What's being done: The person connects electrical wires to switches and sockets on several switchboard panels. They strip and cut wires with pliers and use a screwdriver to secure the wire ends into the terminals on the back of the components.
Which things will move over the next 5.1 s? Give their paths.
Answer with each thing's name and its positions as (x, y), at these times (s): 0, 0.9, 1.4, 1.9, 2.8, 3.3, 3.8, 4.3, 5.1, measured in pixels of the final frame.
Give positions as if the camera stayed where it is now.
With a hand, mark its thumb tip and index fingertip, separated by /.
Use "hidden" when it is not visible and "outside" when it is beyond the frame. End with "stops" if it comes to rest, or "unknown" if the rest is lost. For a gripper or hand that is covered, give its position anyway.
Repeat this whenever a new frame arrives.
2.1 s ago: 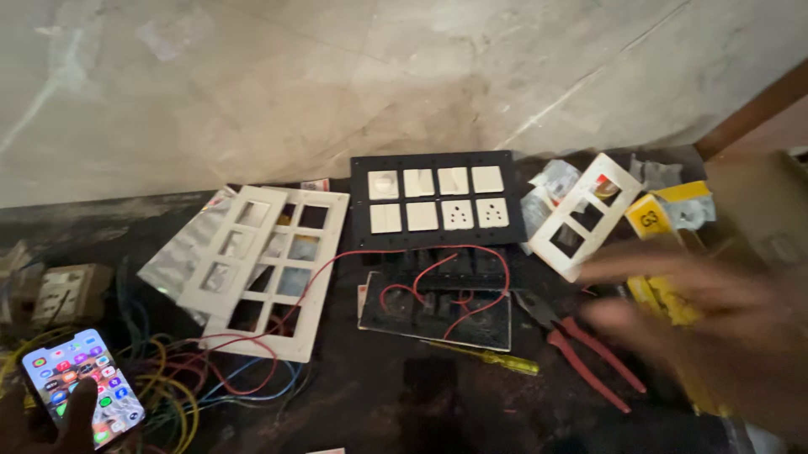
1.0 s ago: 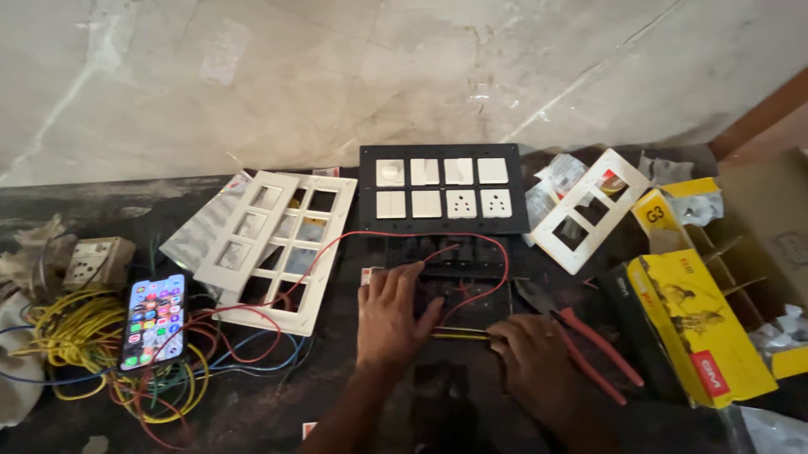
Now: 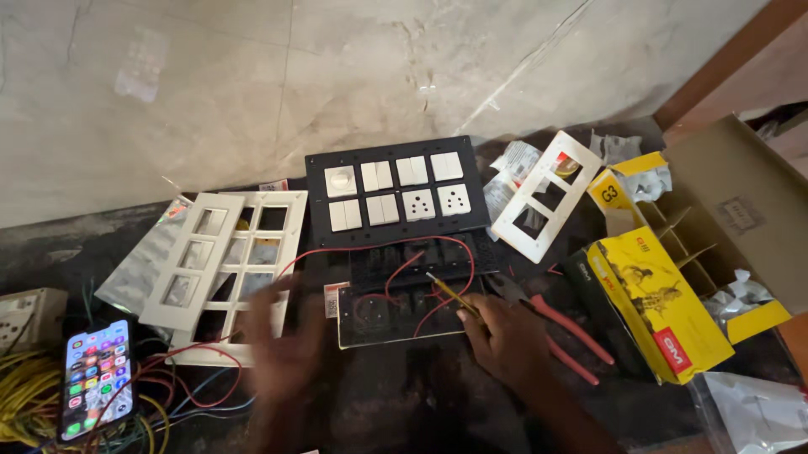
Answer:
smartphone: (97, 378) (87, 357) stops
yellow screwdriver: (462, 301) (463, 298) (466, 298) (465, 296) (470, 364) (487, 373) stops
white-edged switchboard panel with black back: (410, 311) (410, 311) (410, 311) (413, 314) (423, 324) (428, 332) (419, 345) (433, 335) (458, 338)
long red wire: (311, 251) (311, 251) (311, 251) (311, 251) (311, 251) (312, 254) (293, 248) (303, 245) (342, 233)
left hand: (316, 305)/(293, 285) (86, 401)/(100, 364) (31, 426)/(14, 419) (387, 317)/(386, 302) (413, 296)/(411, 283) (406, 321)/(402, 314) (422, 326)/(416, 292) (412, 293)/(413, 282) (415, 299)/(421, 278)
right hand: (461, 314)/(466, 301) (463, 313)/(468, 298) (465, 314)/(472, 299) (464, 315)/(472, 300) (465, 356)/(474, 336) (456, 296)/(464, 290) (424, 312)/(417, 293) (436, 290)/(432, 282) (544, 338)/(558, 304)

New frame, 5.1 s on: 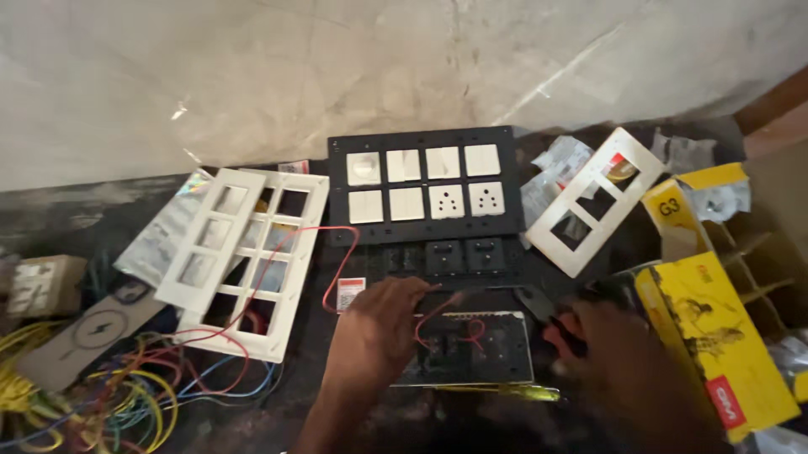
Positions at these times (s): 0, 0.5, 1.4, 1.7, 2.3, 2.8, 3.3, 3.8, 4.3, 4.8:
yellow screwdriver: (508, 391) (508, 391) (508, 391) (508, 391) (508, 391) (508, 391) (508, 391) (500, 394) (472, 325) (487, 317)
red-handled pliers: (562, 328) (574, 344) (474, 330) (475, 325) (486, 323) (534, 305) (520, 332) (532, 341) stops
white-edged switchboard panel with black back: (457, 349) (437, 342) (422, 348) stops
long red wire: (341, 228) (313, 236) (293, 242) (301, 236) (298, 232) (287, 247) (297, 241) (307, 239) (310, 237) (314, 231)
left hand: (415, 306)/(423, 284) (431, 295)/(434, 289) (447, 290)/(436, 286) (464, 312)/(440, 290) (473, 296)/(442, 299) (453, 291)/(431, 310) (462, 325)/(458, 319) (456, 313)/(456, 310) (456, 320)/(451, 306) (463, 320)/(465, 308)
right hand: (550, 354)/(570, 319) (574, 364)/(568, 358) (474, 348)/(481, 337) (478, 341)/(495, 324) (487, 338)/(515, 359) (534, 322)/(542, 319) (514, 344)/(533, 330) (507, 398)/(511, 380) (470, 324)/(468, 311) (470, 320)/(473, 321)

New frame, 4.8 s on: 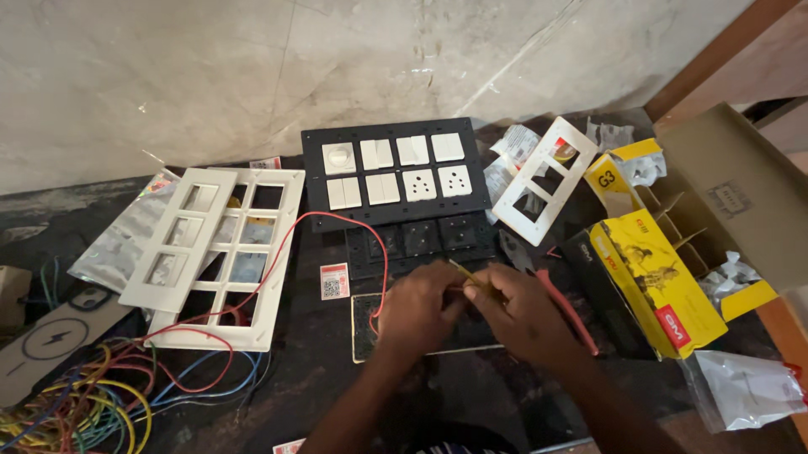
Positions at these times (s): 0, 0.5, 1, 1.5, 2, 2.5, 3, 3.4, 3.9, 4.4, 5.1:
yellow screwdriver: (485, 288) (489, 283) (488, 286) (508, 294) (500, 301) (494, 296) (507, 284) (510, 287) (501, 286) (501, 287) (493, 285)
right hand: (470, 291)/(472, 294) (479, 290)/(486, 293) (498, 300)/(489, 277) (488, 289)/(484, 312) (488, 297)/(493, 303) (482, 302)/(482, 293) (487, 293)/(480, 291) (482, 304)/(475, 298) (477, 296)/(473, 296) stops

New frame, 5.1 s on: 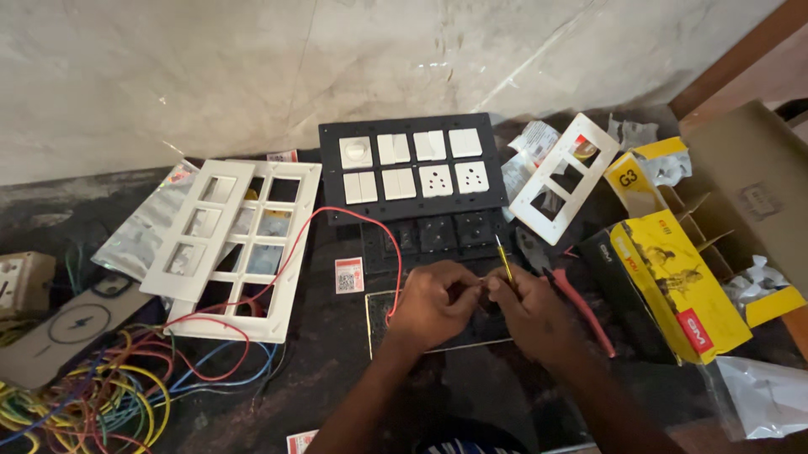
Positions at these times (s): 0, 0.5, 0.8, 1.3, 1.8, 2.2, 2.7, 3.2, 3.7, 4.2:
yellow screwdriver: (510, 275) (514, 283) (516, 282) (514, 280) (513, 279) (514, 281) (511, 279) (538, 283) (535, 271) (529, 263)
white-edged switchboard panel with black back: (443, 320) (443, 320) (443, 320) (443, 320) (443, 320) (443, 320) (443, 320) (440, 313) (438, 295) (435, 291)
left hand: (475, 290)/(474, 284) (473, 303)/(470, 300) (472, 303)/(469, 301) (473, 304)/(466, 304) (474, 303)/(471, 301) (470, 304)/(472, 302) (468, 306)/(466, 302) (473, 299)/(469, 297) (469, 277)/(463, 276) (467, 277)/(461, 280)
right hand: (492, 282)/(486, 288) (502, 275)/(491, 285) (500, 278)/(492, 282) (499, 278)/(491, 280) (498, 278)/(491, 279) (496, 286)/(488, 283) (495, 286)/(487, 283) (553, 303)/(553, 295) (533, 278)/(541, 265) (525, 273)/(528, 257)

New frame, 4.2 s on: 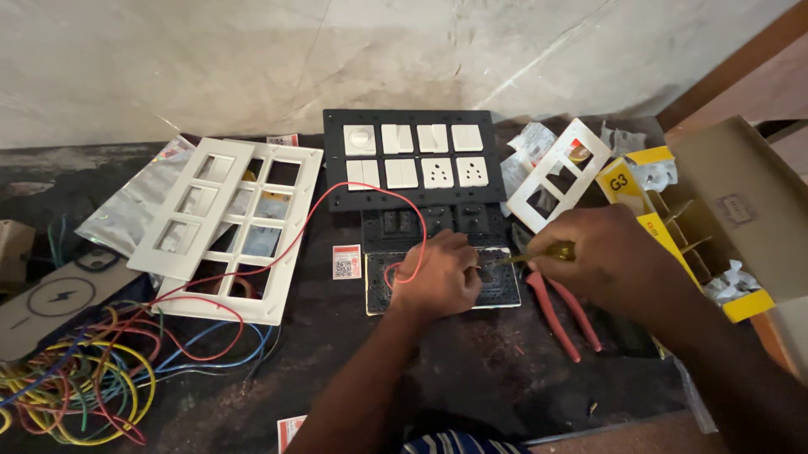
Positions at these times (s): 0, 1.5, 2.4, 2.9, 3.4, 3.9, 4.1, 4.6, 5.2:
yellow screwdriver: (535, 255) (487, 244) (493, 255) (504, 245) (511, 242) (511, 239) (509, 233) hidden hidden
left hand: (470, 269)/(465, 272) (467, 271)/(465, 269) (470, 272)/(466, 271) (469, 269)/(467, 270) (467, 268)/(464, 268) (468, 267)/(465, 267) (468, 267)/(466, 268) (472, 275)/(481, 260) (488, 283)/(483, 260)
right hand: (532, 265)/(534, 250) (506, 259)/(520, 243) (507, 252)/(518, 236) (519, 263)/(519, 235) (507, 263)/(509, 240) (525, 259)/(545, 237) (528, 270)/(522, 243) (527, 253)/(528, 246) (523, 247)/(526, 242)

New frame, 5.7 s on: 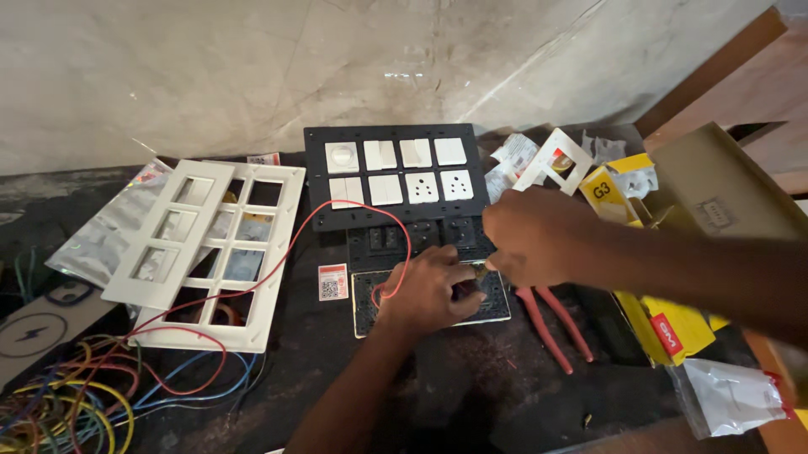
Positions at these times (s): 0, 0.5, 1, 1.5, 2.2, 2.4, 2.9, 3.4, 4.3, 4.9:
yellow screwdriver: (484, 265) (487, 256) (497, 265) (481, 338) (502, 337) stops
red-handled pliers: (542, 304) (542, 304) (542, 304) (542, 304) (542, 304) (542, 304) (536, 292) (474, 300) (401, 321) (400, 322)
long red wire: (335, 201) (333, 201) (333, 202) (332, 192) (275, 222) (270, 224) (260, 254) (277, 342) (275, 353) (274, 349)
left hand: (477, 300)/(473, 277) (477, 299)/(471, 279) (477, 302)/(468, 283) (442, 280)/(452, 272) (339, 303)/(322, 299) (341, 300)/(322, 298) (341, 295)/(338, 289) (343, 279)/(338, 276) (352, 293)/(330, 269) (356, 302)/(337, 261)
right hand: (497, 271)/(506, 245) (532, 269)/(533, 263) (530, 275)/(535, 259) (484, 356)/(479, 329) (444, 304)/(447, 279) (465, 303)/(473, 275) (538, 341)/(562, 310) (447, 365)/(437, 335) (408, 357)/(408, 342) (410, 355)/(426, 358)

